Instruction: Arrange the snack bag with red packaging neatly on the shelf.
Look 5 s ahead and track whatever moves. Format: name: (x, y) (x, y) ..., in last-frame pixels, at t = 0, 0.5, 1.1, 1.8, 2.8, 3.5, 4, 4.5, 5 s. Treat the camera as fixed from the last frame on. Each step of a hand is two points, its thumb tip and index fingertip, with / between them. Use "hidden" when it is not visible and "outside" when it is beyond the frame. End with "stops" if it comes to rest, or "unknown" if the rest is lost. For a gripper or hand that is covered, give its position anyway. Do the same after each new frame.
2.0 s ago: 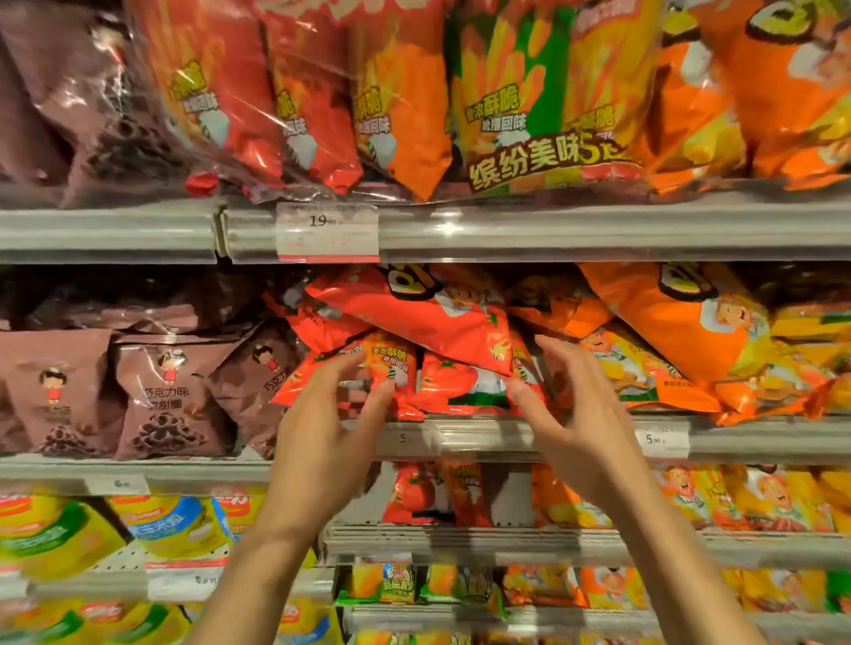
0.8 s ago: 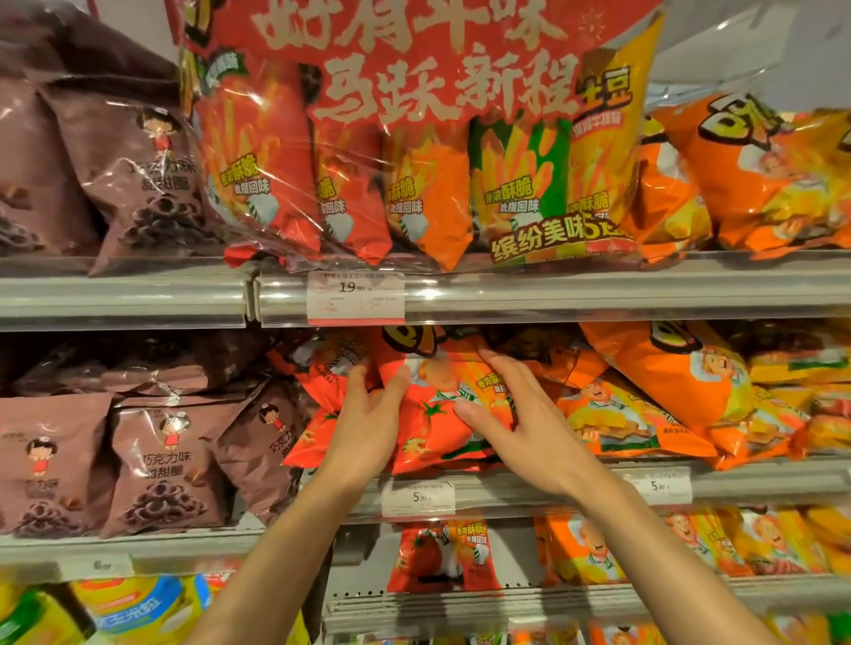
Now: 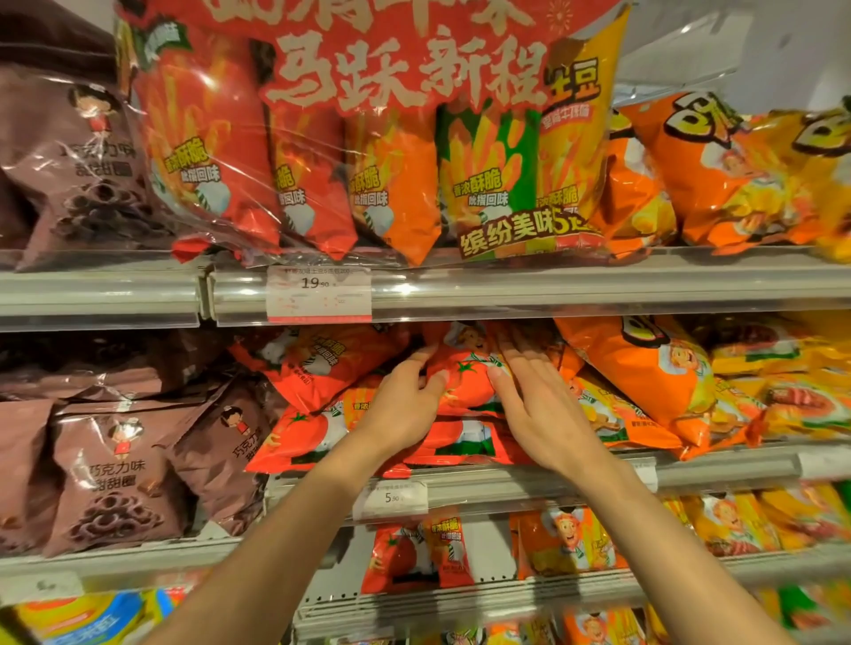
red tomato snack bag: (319, 363) (319, 363) (308, 365) (295, 393) (255, 425) (147, 444) (130, 442) (162, 439) (166, 437)
red tomato snack bag: (312, 432) (312, 432) (312, 432) (312, 432) (312, 432) (299, 418) (292, 403) (316, 390) (313, 375)
left hand: (445, 370)/(434, 339) (297, 386)/(302, 376) (258, 350)/(256, 330) (261, 386)/(258, 374) (235, 378)/(205, 347) (133, 393)/(99, 349) (108, 388)/(78, 343) (145, 393)/(105, 347) (148, 395)/(110, 349)
right hand: (495, 371)/(503, 354) (435, 380)/(436, 367) (338, 374)/(357, 385) (339, 380)/(378, 347) (406, 408)/(417, 388) (297, 388)/(372, 379) (301, 389)/(362, 375) (309, 392)/(368, 405) (326, 383)/(371, 357)

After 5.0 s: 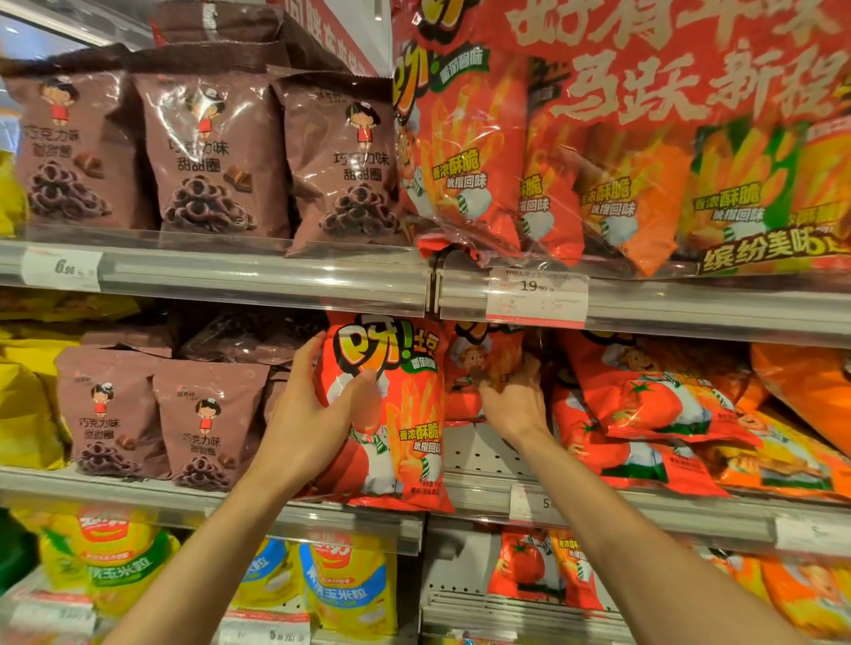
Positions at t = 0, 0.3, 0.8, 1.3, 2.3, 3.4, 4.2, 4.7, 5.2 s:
red tomato snack bag: (645, 390) (645, 390) (645, 390) (645, 390) (645, 390) (645, 390) (641, 396) (645, 415) (546, 413)
red tomato snack bag: (382, 412) (386, 411) (469, 401) (485, 396) (477, 395) stops
red tomato snack bag: (479, 372) (484, 378) hidden hidden hidden (606, 392) hidden hidden hidden
red tomato snack bag: (636, 459) (636, 459) (636, 459) (636, 459) (636, 459) (636, 459) (636, 459) (636, 459) (682, 447)
left hand: (370, 373)/(333, 329) (372, 372)/(331, 327) (462, 355)/(419, 319) (462, 369)/(436, 340) (431, 440)/(418, 400) (639, 464)/(617, 432) (645, 374)/(587, 344) (648, 366)/(573, 332) (548, 383)/(498, 339)
right hand: (479, 382)/(520, 362) (505, 370)/(520, 363) (508, 357)/(508, 366) (508, 372)/(543, 368) (525, 443)/(531, 416) (797, 487)/(787, 472) (709, 385)/(708, 379) (697, 390)/(682, 384) (608, 381)/(630, 387)

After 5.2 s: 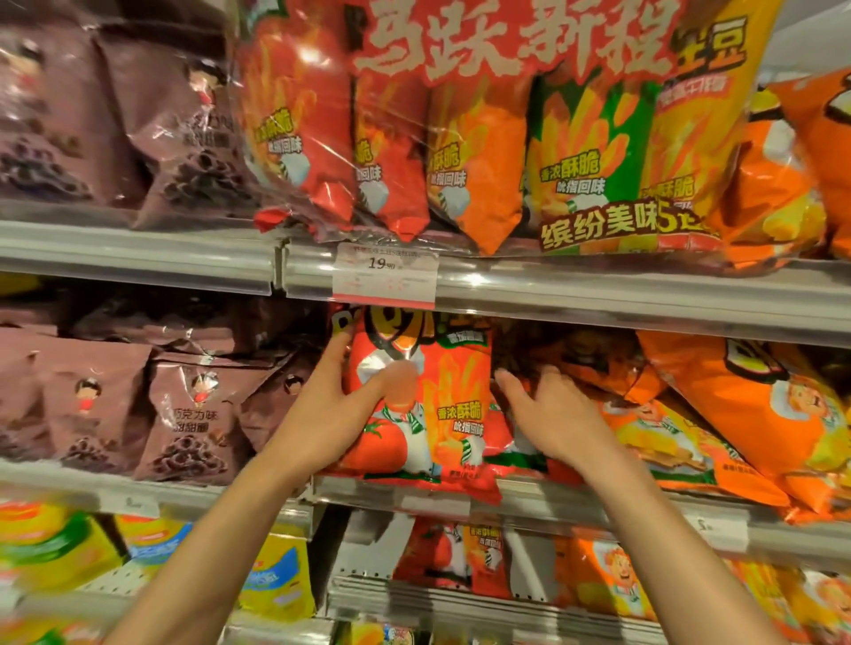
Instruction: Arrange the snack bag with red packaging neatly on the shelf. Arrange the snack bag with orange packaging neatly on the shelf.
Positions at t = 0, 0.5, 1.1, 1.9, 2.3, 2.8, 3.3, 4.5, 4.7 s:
red tomato snack bag: (419, 399) (379, 398) (372, 400) (392, 402) (479, 399) (495, 392) (492, 393) (499, 394) (499, 394)
red tomato snack bag: (340, 326) (340, 326) (340, 326) (340, 326) (340, 326) (377, 386) (371, 382) (378, 384) (378, 384)
red tomato snack bag: (512, 436) (496, 413) (483, 379) (494, 374) hidden hidden hidden (552, 407) (552, 407)
left hand: (402, 367)/(377, 321) (362, 362)/(341, 308) (354, 360)/(334, 308) (377, 368)/(356, 314) (467, 373)/(443, 355) (406, 392)/(386, 359) (410, 391)/(393, 346) (520, 497)/(520, 473) (583, 491)/(596, 468)
right hand: (499, 367)/(536, 374) (480, 394)/(526, 363) (488, 364)/(520, 344) (503, 368)/(511, 350) (489, 370)/(515, 356) (479, 393)/(511, 348) (464, 391)/(500, 342) (683, 533)/(679, 526) (766, 519)/(762, 514)

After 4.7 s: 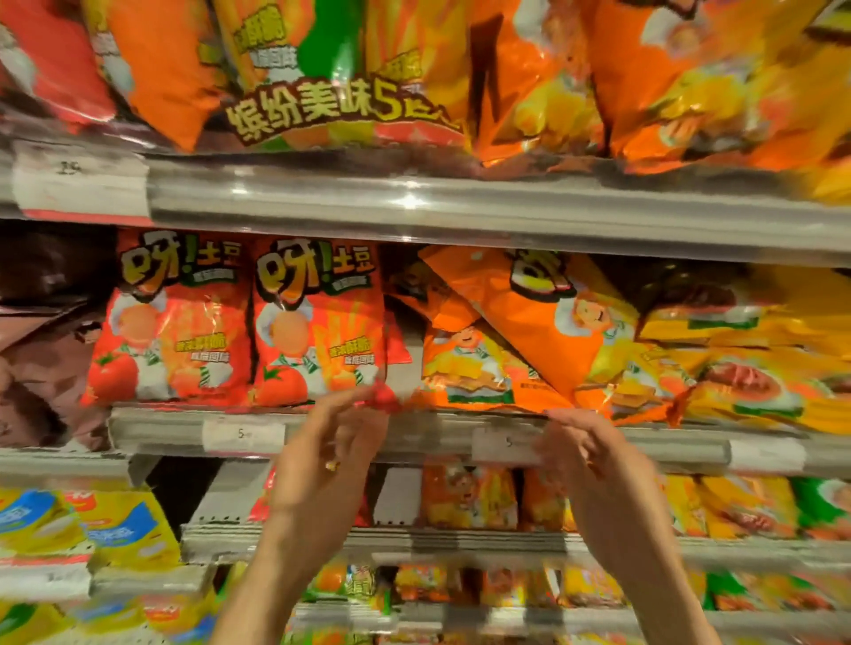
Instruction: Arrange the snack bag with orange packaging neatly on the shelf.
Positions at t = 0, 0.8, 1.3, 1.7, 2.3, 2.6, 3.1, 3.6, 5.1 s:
orange chef snack bag: (548, 317) (550, 332) (559, 339) (612, 334) (656, 324) (658, 323) (668, 319) (655, 320) (655, 320)
orange chef snack bag: (432, 295) (432, 295) (432, 295) (474, 288) (488, 296) (495, 299) (507, 317) (492, 324) (321, 354)
orange chef snack bag: (479, 368) (479, 368) (479, 368) (479, 368) (479, 368) (479, 368) (479, 368) (479, 368) (469, 334)
left hand: (376, 418)/(381, 394) (536, 322)/(487, 293) (534, 322)/(490, 292) (484, 312)/(469, 307) (505, 312)/(469, 310) (478, 291)/(448, 288) (480, 306)/(452, 317) (476, 293)/(454, 288) (297, 282)/(255, 261)
right hand: (548, 429)/(544, 425) (595, 308)/(611, 283) (586, 335)/(625, 285) (626, 309)/(688, 304) (589, 331)/(618, 310) (590, 328)/(620, 313) (597, 320)/(621, 316) (553, 290)/(561, 274) (452, 317)/(490, 283)

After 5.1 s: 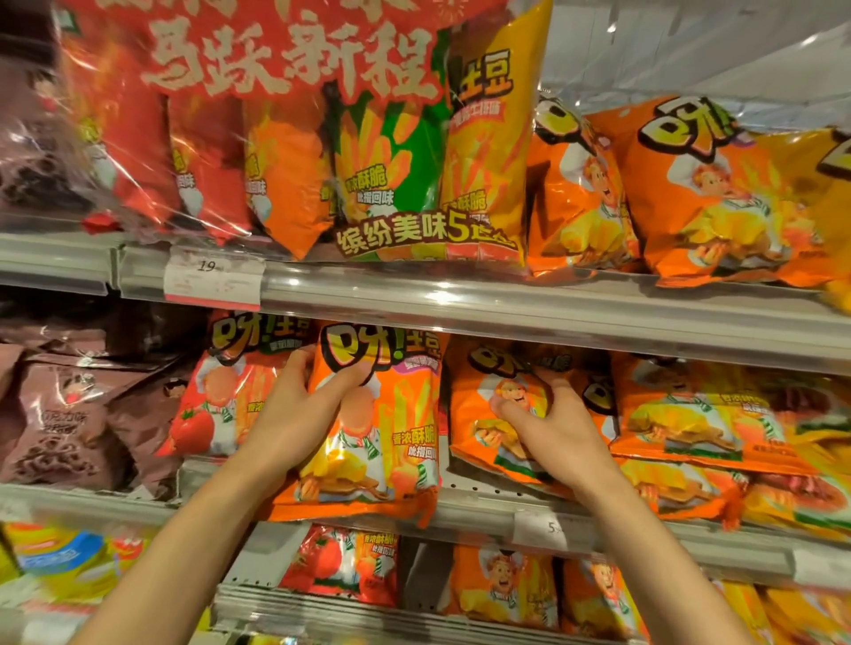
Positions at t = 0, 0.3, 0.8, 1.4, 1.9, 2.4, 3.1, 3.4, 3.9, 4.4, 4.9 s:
orange chef snack bag: (698, 415) (698, 415) (698, 415) (698, 415) (698, 415) (698, 415) (698, 415) (698, 415) (698, 415) (676, 409) (677, 435)
orange chef snack bag: (370, 423) (371, 422) (380, 423) (456, 430) (501, 414) stops
orange chef snack bag: (508, 412) (492, 397) (490, 386) (551, 396) hidden hidden hidden hidden hidden hidden hidden
left hand: (360, 359)/(322, 335) (365, 360)/(332, 343) (370, 361)/(324, 337) (454, 363)/(403, 344) (486, 374)/(442, 352) (483, 370)/(443, 351) (459, 474)/(458, 446) (473, 490)/(473, 471) (617, 461)/(607, 437) (675, 391)/(612, 364) (667, 411)/(600, 369)
right hand: (493, 397)/(529, 364) (479, 391)/(515, 397) (489, 386)/(515, 398) (543, 358)/(532, 370) (529, 380)/(561, 372) (528, 376)/(557, 380) (567, 473)/(565, 459) (624, 515)/(614, 507) (789, 482)/(776, 479) (755, 388)/(761, 386) (753, 403)/(747, 391)

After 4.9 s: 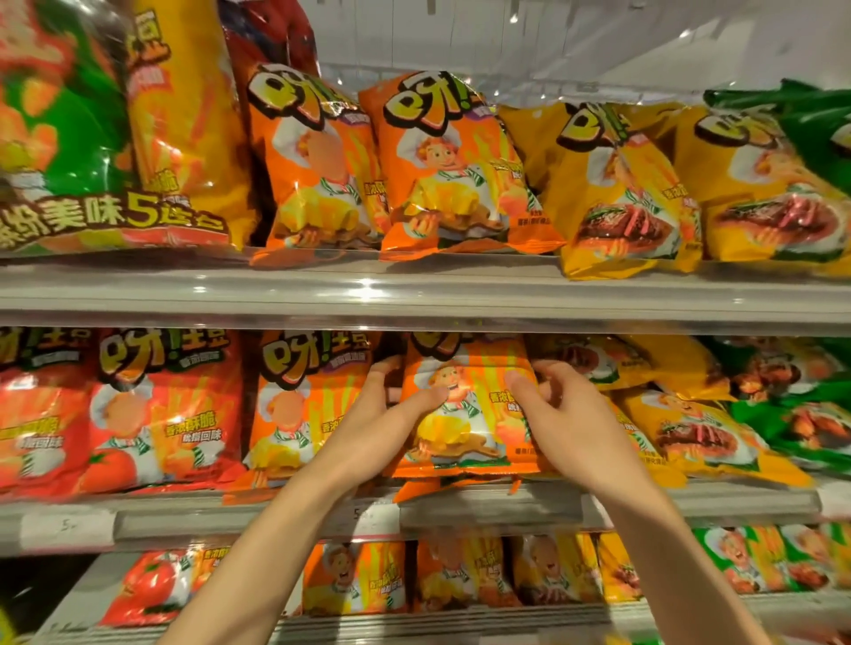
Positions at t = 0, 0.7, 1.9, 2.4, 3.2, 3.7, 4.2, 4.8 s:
orange chef snack bag: (468, 406) (319, 425) (308, 421) (302, 422) (428, 405) (422, 404) (418, 406) (428, 400)
orange chef snack bag: (445, 485) (442, 425) (438, 384) (425, 374) hidden hidden hidden hidden
left hand: (441, 384)/(401, 349) (297, 386)/(277, 363) (274, 381)/(255, 356) (269, 384)/(252, 354) (317, 387)/(285, 365) (331, 403)/(311, 359) (328, 410)/(308, 371) (302, 511)/(301, 476)
right hand: (514, 367)/(530, 356) (402, 385)/(460, 368) (415, 372)/(464, 375) (421, 353)/(458, 352) (447, 359)/(470, 356) (391, 382)/(463, 354) (388, 387)/(462, 348) (431, 515)/(441, 472)

